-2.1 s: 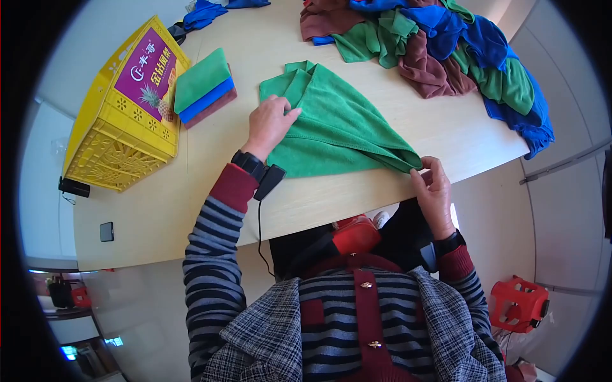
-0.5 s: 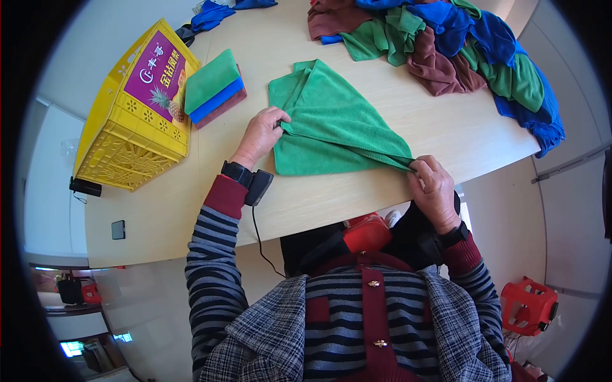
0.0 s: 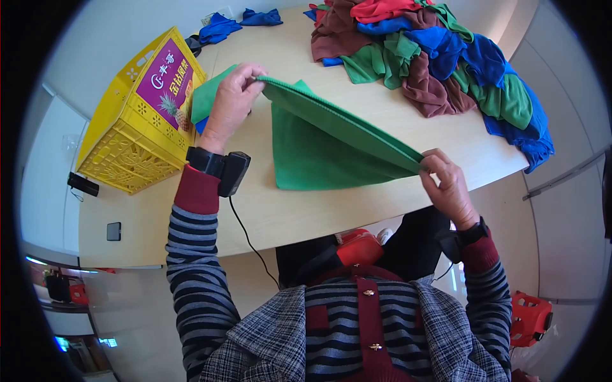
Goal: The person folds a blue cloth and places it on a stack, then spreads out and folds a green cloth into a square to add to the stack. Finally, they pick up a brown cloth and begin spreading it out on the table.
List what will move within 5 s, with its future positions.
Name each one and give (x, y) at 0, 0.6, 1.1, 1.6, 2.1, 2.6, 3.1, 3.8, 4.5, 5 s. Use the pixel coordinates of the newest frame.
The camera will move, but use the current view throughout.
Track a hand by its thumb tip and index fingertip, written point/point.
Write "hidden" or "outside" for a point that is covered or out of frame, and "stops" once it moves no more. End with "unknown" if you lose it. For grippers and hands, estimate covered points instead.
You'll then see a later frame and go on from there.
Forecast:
green cloth: (330, 136) (354, 124) (343, 104) (335, 152) (324, 155) (313, 138) (327, 73) (337, 162) (337, 166) (335, 171)
left hand: (263, 81)/(263, 75) (233, 43)/(238, 41) (228, 115)/(233, 107) (322, 223)/(321, 212) (271, 214)/(266, 206) (158, 155)/(156, 145) (186, 58)/(192, 50) (256, 221)/(257, 216) (309, 212)/(309, 182) (299, 166)/(297, 138)
right hand: (424, 173)/(424, 167) (474, 63)/(469, 50) (434, 148)/(431, 137) (344, 223)/(338, 215) (403, 169)/(398, 161) (449, 109)/(449, 101) (466, 44)/(465, 40) (419, 205)/(417, 200) (354, 199)/(359, 171) (364, 151)/(370, 125)

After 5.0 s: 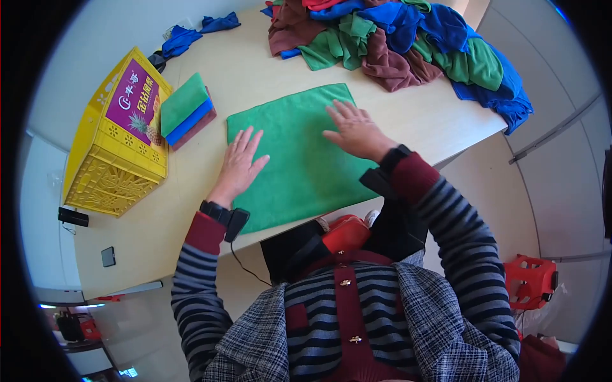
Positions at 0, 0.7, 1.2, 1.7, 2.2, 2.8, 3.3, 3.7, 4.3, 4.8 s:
green cloth: (301, 158) (301, 157) (301, 156) (298, 157) (280, 107) (286, 131) (293, 149) (294, 154) (301, 150) (301, 151)
left hand: (265, 159)/(259, 132) (269, 131)/(260, 110) (242, 125)/(236, 107) (246, 129)/(247, 118) (202, 82)/(198, 74) (236, 193)/(239, 183) (234, 220)/(237, 213) (236, 206)/(239, 202) (295, 214)/(292, 199) (303, 208)/(302, 191)
right hand: (327, 134)/(330, 107) (307, 117)/(311, 94) (336, 99)/(333, 81) (319, 99)/(312, 86) (348, 42)/(347, 34) (371, 153)/(365, 146) (385, 168)/(375, 160) (376, 161)/(366, 158) (333, 213)/(331, 205) (310, 187)/(305, 163)

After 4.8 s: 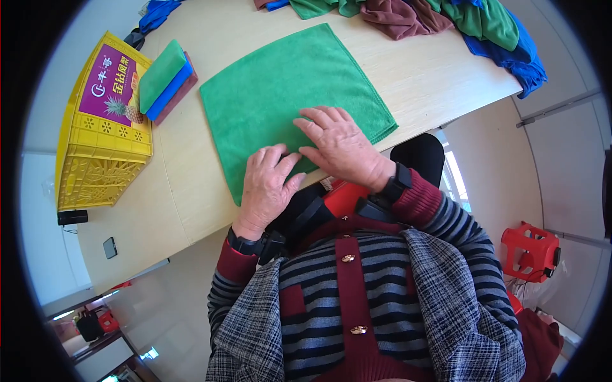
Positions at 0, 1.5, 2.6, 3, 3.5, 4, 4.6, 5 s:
green cloth: (292, 107) (281, 111) (288, 132) (291, 137) (300, 138) (296, 141) (287, 113) (285, 112)
left hand: (298, 174)/(295, 154) (246, 90)/(231, 72) (253, 218)/(253, 195) (248, 222)/(250, 207) (250, 221)/(251, 207) (221, 212)/(220, 197) (217, 117)/(212, 106) (212, 126)/(199, 109)
right hand: (305, 149)/(297, 121) (275, 67)/(280, 43) (375, 170)/(352, 133) (392, 171)/(383, 139) (399, 162)/(391, 150) (408, 147)/(395, 148) (375, 68)/(361, 70) (304, 102)/(304, 74)

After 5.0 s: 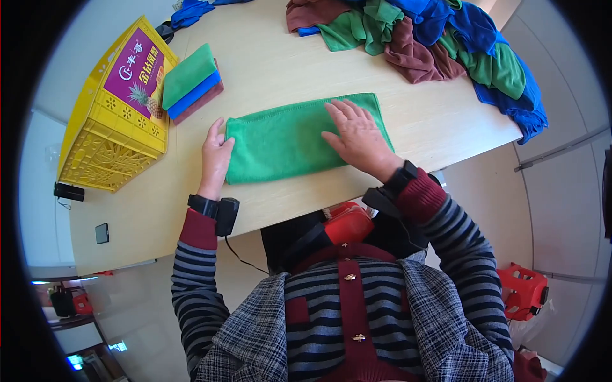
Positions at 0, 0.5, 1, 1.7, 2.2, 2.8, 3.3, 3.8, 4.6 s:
green cloth: (306, 138) (303, 139) (310, 138) (294, 153) (298, 151) (298, 149) (306, 168) stops
left hand: (233, 138)/(223, 119) (234, 136)/(227, 111) (270, 184)/(267, 170) (261, 202)/(259, 195) (304, 180)/(294, 153) (260, 170)/(242, 148) (269, 188)/(251, 163) (293, 176)/(280, 149) (272, 179)/(253, 153)
right hand: (327, 133)/(330, 107) (339, 131)/(354, 102) (301, 169)/(301, 134) (386, 158)/(387, 131) (321, 159)/(321, 128) unknown

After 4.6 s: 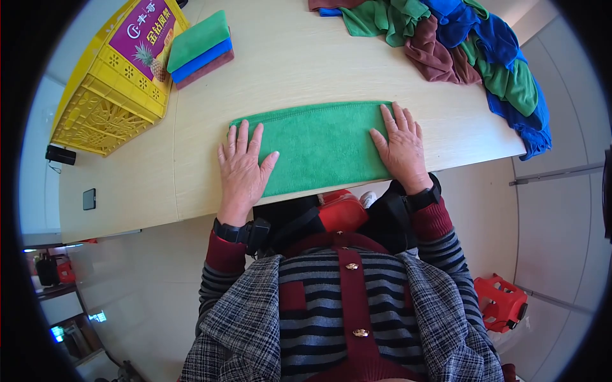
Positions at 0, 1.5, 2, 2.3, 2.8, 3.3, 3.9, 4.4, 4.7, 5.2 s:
green cloth: (318, 149) (319, 146) (315, 147) (316, 147) (316, 147) (308, 143) (344, 133) (353, 139) (348, 139) (345, 135)
left hand: (275, 155)/(258, 126) (297, 150)/(286, 120) (279, 146)/(264, 118) (253, 150)/(228, 137) (243, 147)/(242, 142) (239, 112)/(245, 94) (371, 121)/(364, 80) (332, 135)/(331, 113) (332, 164)/(331, 132) (328, 172)/(327, 136)
right hand: (371, 131)/(384, 104) (332, 142)/(339, 109) unknown

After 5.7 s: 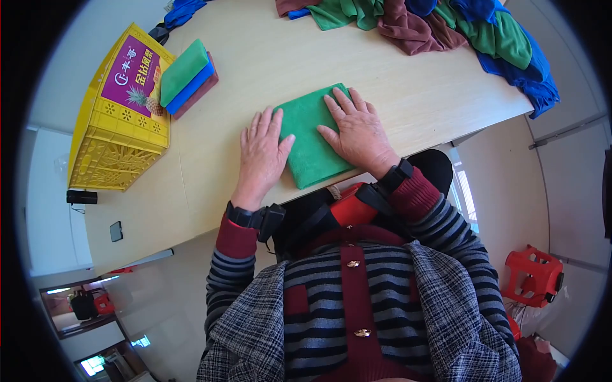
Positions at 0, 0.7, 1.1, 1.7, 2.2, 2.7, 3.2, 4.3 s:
left hand: (292, 138)/(276, 111) (322, 166)/(309, 130) (313, 188)/(301, 150) (305, 179)/(304, 151) (303, 177)/(307, 155) (304, 182)/(308, 158) (305, 190)/(308, 161) (298, 171)/(288, 142)

